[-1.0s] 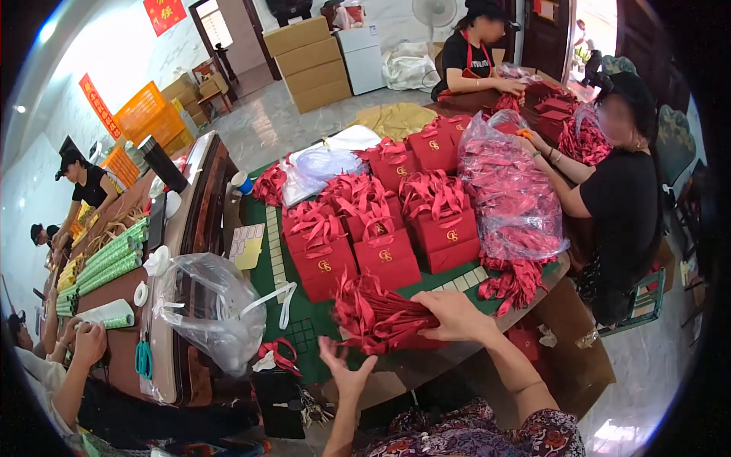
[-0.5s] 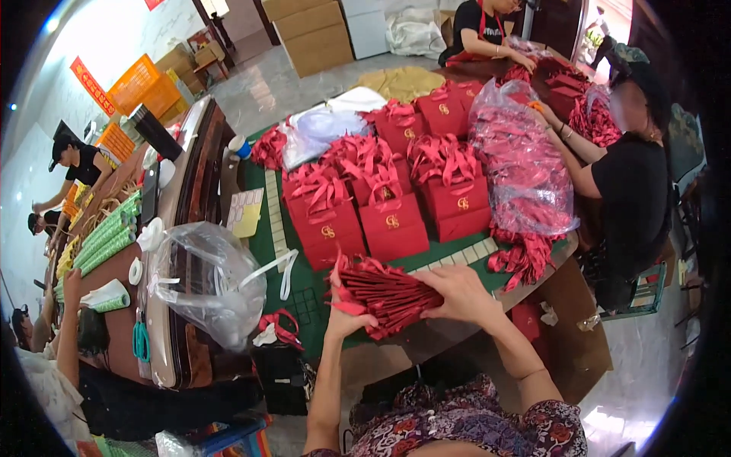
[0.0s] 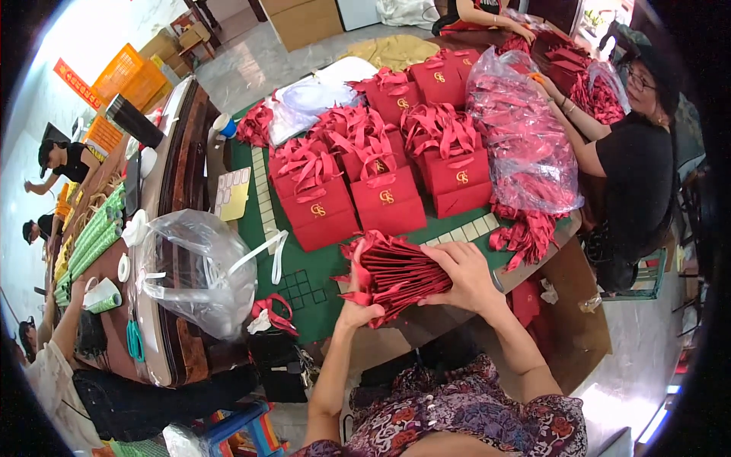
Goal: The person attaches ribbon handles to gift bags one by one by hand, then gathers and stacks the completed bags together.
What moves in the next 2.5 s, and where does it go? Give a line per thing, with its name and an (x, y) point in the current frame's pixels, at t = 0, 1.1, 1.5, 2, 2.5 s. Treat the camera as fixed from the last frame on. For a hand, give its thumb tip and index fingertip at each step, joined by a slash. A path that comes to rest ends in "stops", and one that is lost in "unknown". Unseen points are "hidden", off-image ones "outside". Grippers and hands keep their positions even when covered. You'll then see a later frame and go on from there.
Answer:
left hand: (387, 312)/(357, 242) (373, 298)/(369, 291) (329, 298)/(320, 288) (376, 263)/(375, 237) (373, 268)/(374, 237)

